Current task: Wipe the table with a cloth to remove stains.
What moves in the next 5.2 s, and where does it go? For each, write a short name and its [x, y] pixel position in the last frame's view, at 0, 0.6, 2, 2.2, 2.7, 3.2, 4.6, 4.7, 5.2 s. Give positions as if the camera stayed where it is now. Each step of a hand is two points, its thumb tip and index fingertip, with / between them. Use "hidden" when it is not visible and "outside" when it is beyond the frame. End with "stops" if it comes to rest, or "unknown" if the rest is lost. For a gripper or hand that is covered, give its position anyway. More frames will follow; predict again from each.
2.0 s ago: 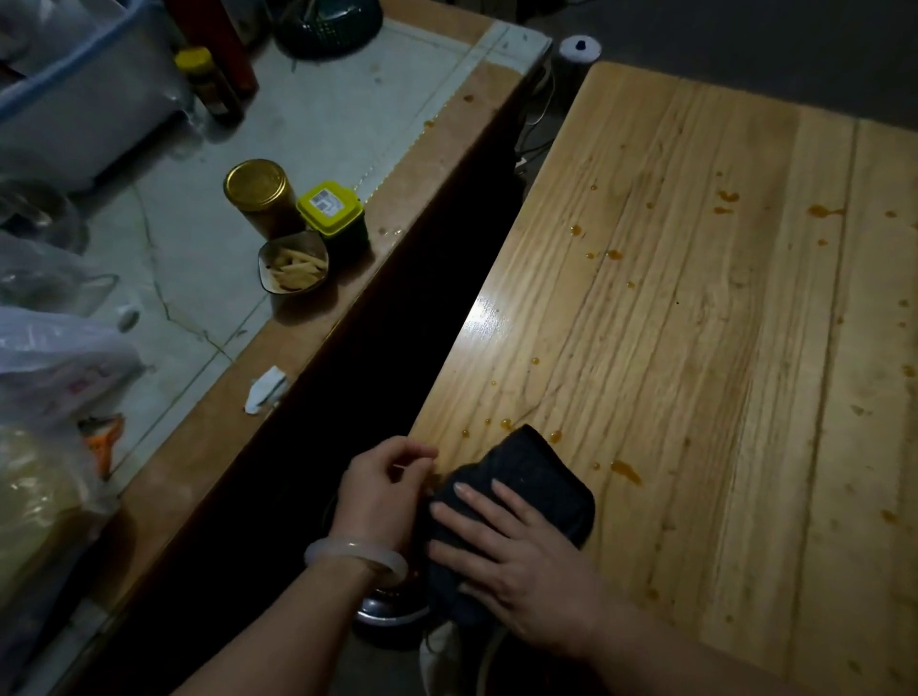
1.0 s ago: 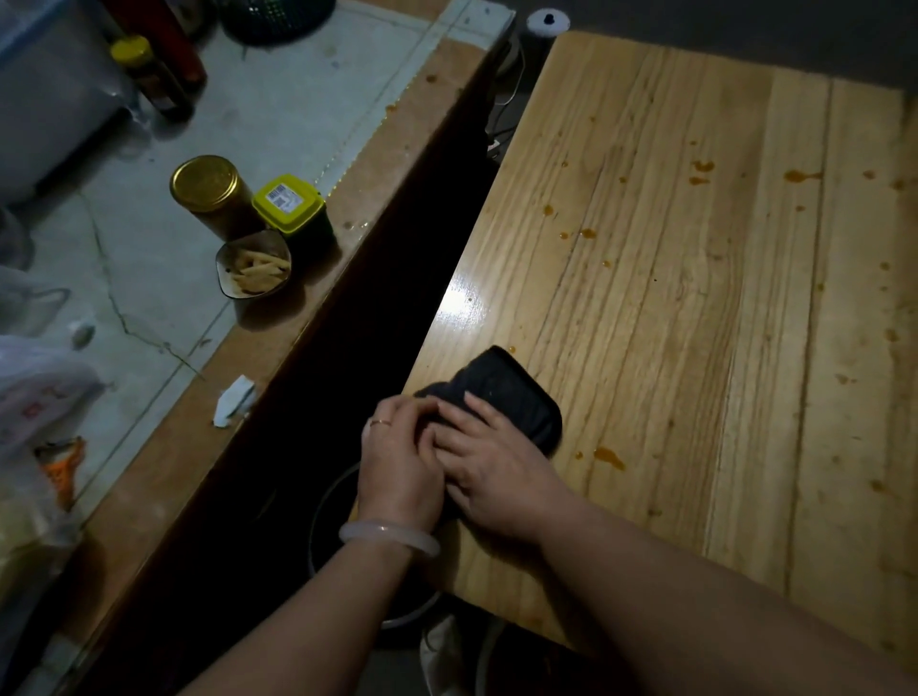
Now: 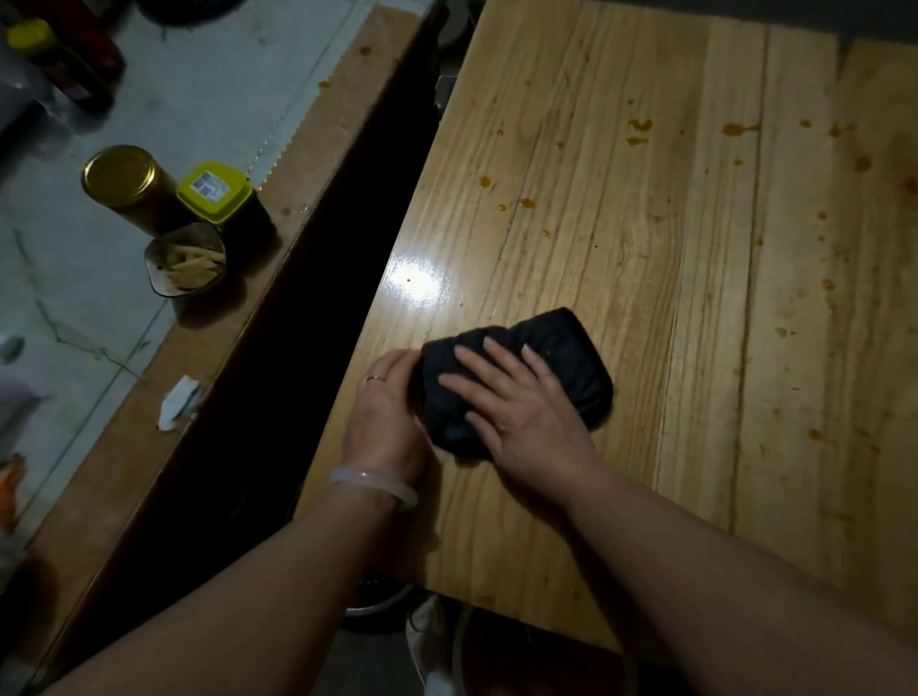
dark folded cloth: [514, 382] [522, 404] [516, 285] [518, 364] [454, 269] [562, 346] [517, 178] [526, 193] [540, 194]
left hand: [408, 400]/[416, 347] [439, 400]/[408, 346] [415, 400]/[411, 341] [431, 395]/[412, 356] [407, 400]/[399, 347] [418, 382]/[406, 350] [474, 267]/[453, 249] [477, 270]/[454, 249] [477, 259]/[455, 244]
right hand: [473, 412]/[451, 375] [482, 436]/[457, 396] [469, 302]/[451, 268] [477, 398]/[451, 363] [410, 289]/[389, 257] [521, 377]/[496, 341] [474, 186]/[458, 157] [483, 203]/[467, 175] [498, 202]/[482, 183]

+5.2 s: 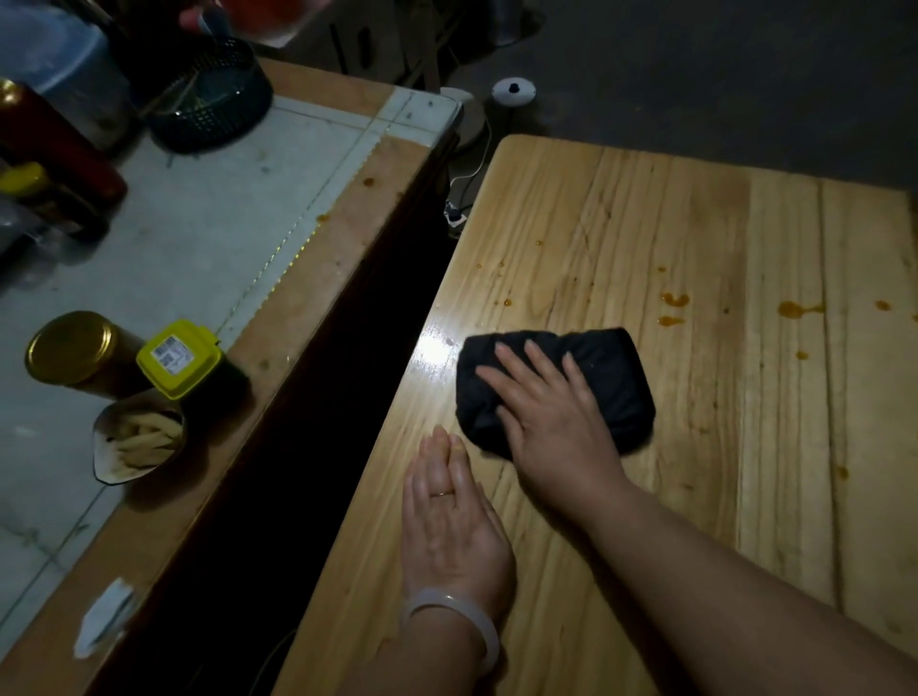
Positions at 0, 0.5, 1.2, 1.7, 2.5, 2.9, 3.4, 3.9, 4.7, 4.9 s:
dark folded cloth: [554, 393] [541, 332] [574, 329] [642, 513] [663, 490] [694, 433] [732, 445] [660, 303] [645, 244] [588, 242]
left hand: [473, 478]/[449, 443] [475, 480]/[448, 449] [470, 480]/[447, 443] [470, 489]/[444, 449] [466, 483]/[444, 444] [467, 482]/[445, 441] [571, 353]/[548, 315] [564, 360]/[546, 323] [569, 353]/[544, 335] [567, 368]/[543, 336]
right hand: [501, 405]/[483, 368] [490, 339]/[478, 301] [525, 331]/[511, 292] [581, 533]/[558, 475] [607, 509]/[580, 453] [642, 441]/[611, 394] [676, 454]/[647, 404] [612, 294]/[604, 253] [597, 230]/[596, 197] [541, 240]/[527, 207]

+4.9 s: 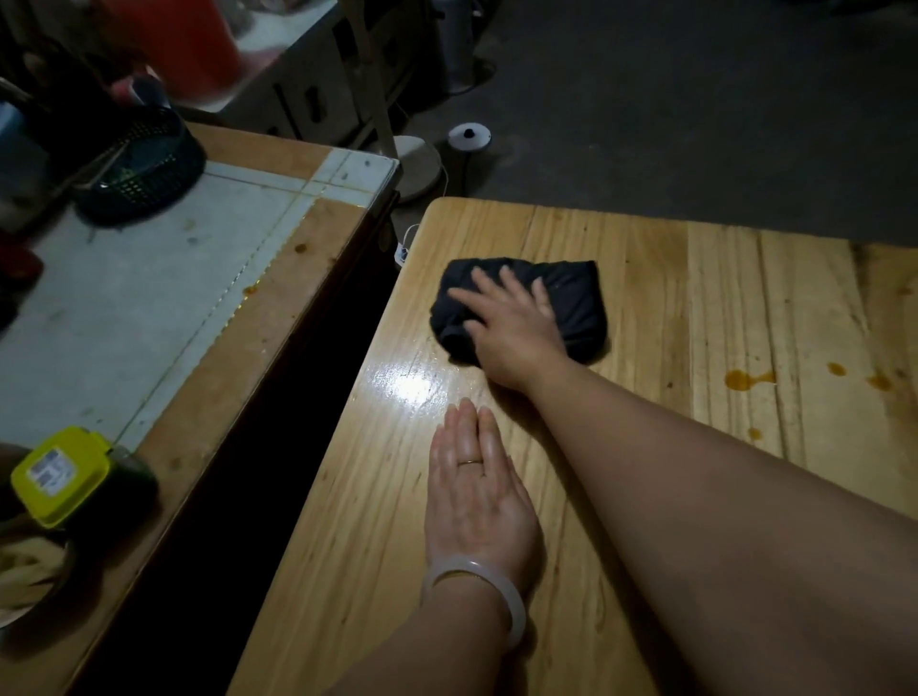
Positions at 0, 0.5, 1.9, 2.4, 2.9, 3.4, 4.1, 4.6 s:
dark folded cloth: [519, 311] [594, 325] [620, 423] [641, 381] [675, 492] [702, 375] [695, 556] [704, 408]
right hand: [468, 312]/[452, 277] [546, 322]/[531, 284] [564, 429]/[548, 382] [589, 368]/[583, 320] [613, 500]/[599, 440] [650, 367]/[640, 319] [631, 567]/[610, 496] [648, 403]/[636, 351]

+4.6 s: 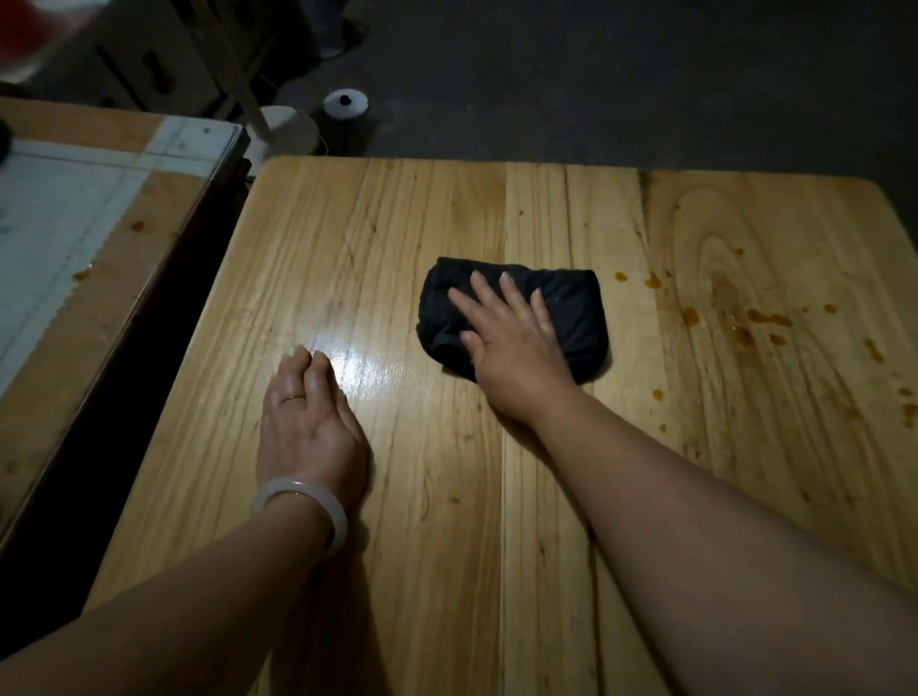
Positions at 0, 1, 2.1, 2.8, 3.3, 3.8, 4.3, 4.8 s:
dark folded cloth: [514, 321] [522, 523] [492, 594] [561, 539] [555, 501] [568, 377] [584, 438] [582, 296]
left hand: [334, 390]/[317, 357] [431, 517]/[424, 506] [356, 455]/[468, 458] [458, 476]/[425, 422] [452, 453]/[444, 428] [472, 395]/[444, 351] [468, 396]/[443, 353] [468, 401]/[444, 363]
right hand: [466, 324]/[454, 280] [437, 590]/[474, 467] [558, 549]/[485, 540] [603, 451]/[614, 382] [501, 473]/[508, 401] [516, 356]/[523, 303] [540, 427]/[516, 373] [537, 277]/[538, 232]

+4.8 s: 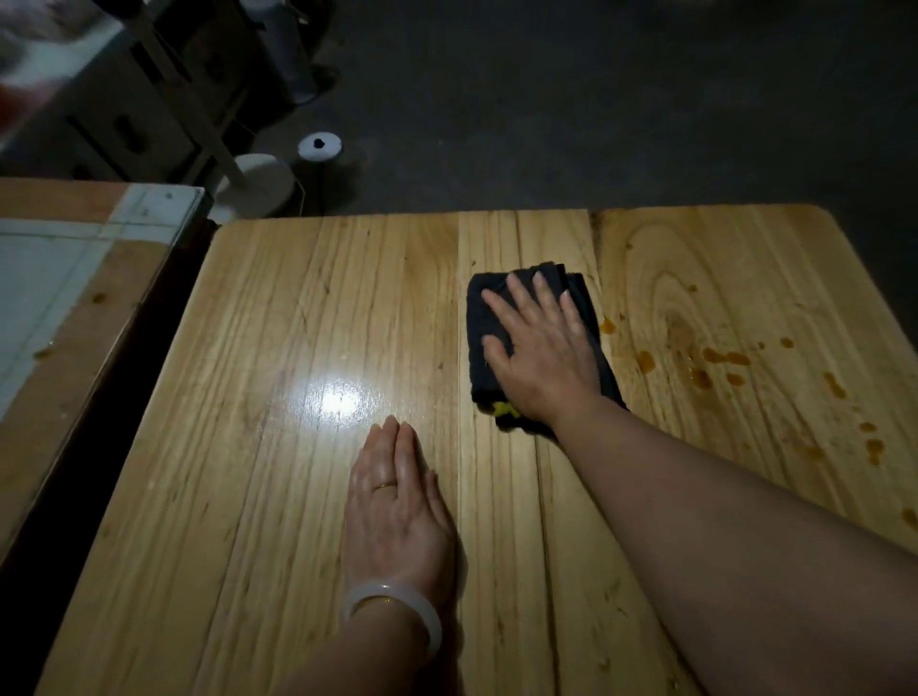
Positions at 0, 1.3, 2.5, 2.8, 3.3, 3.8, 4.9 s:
dark folded cloth: [538, 347] [572, 540] [658, 449] [662, 483] [632, 392] [626, 406] [624, 365]
left hand: [423, 470]/[400, 429] [427, 471]/[400, 426] [420, 468]/[412, 422] [523, 409]/[504, 369] [532, 419]/[502, 379] stops
right hand: [490, 332]/[491, 285] [518, 545]/[500, 471] [609, 436]/[592, 375] [619, 480]/[575, 433] [588, 375]/[563, 328] [590, 389]/[558, 342] [586, 344]/[588, 293]

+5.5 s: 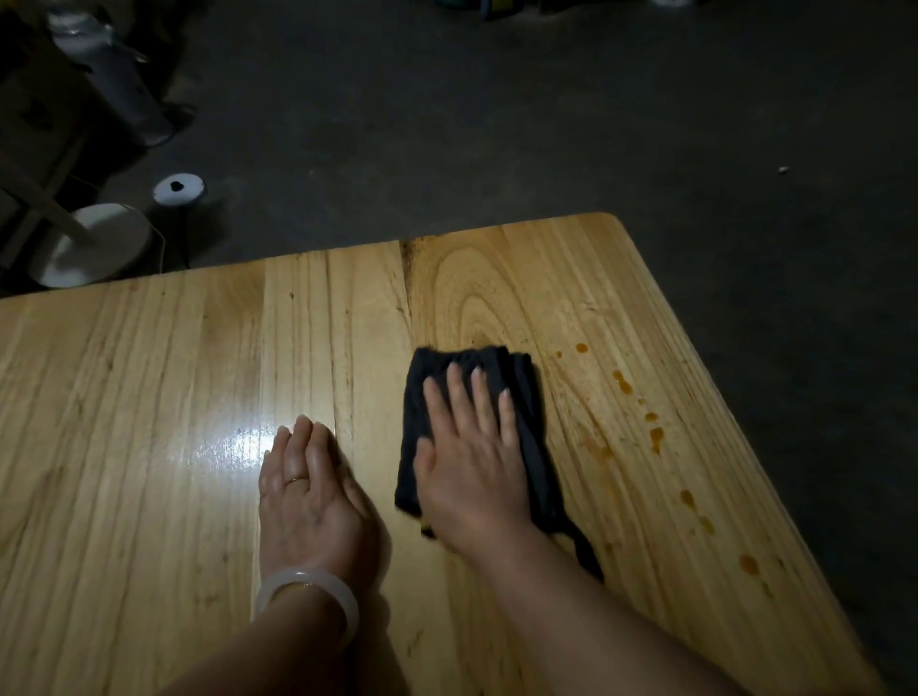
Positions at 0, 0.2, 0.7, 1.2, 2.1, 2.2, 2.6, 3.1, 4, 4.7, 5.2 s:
dark folded cloth: [473, 442] [482, 455] [559, 371] [487, 428] [545, 468] [561, 427] [633, 410] [605, 439] [513, 448] [492, 631] [506, 535]
left hand: [338, 467]/[316, 427] [340, 468]/[316, 426] [339, 467]/[316, 429] [338, 464]/[315, 427] [334, 464]/[314, 425] [335, 464]/[315, 425] [336, 464]/[316, 428] [335, 463]/[316, 427] [337, 464]/[315, 424] [341, 464]/[316, 422] [343, 681]/[346, 600]
right hand: [424, 426]/[437, 365] [430, 443]/[439, 378] [513, 348]/[544, 306] [433, 412]/[441, 354] [489, 456]/[492, 391] [510, 413]/[518, 358] [582, 383]/[615, 341] [553, 441]/[542, 381] [450, 450]/[441, 393] [428, 649]/[406, 566] [461, 533]/[433, 477]

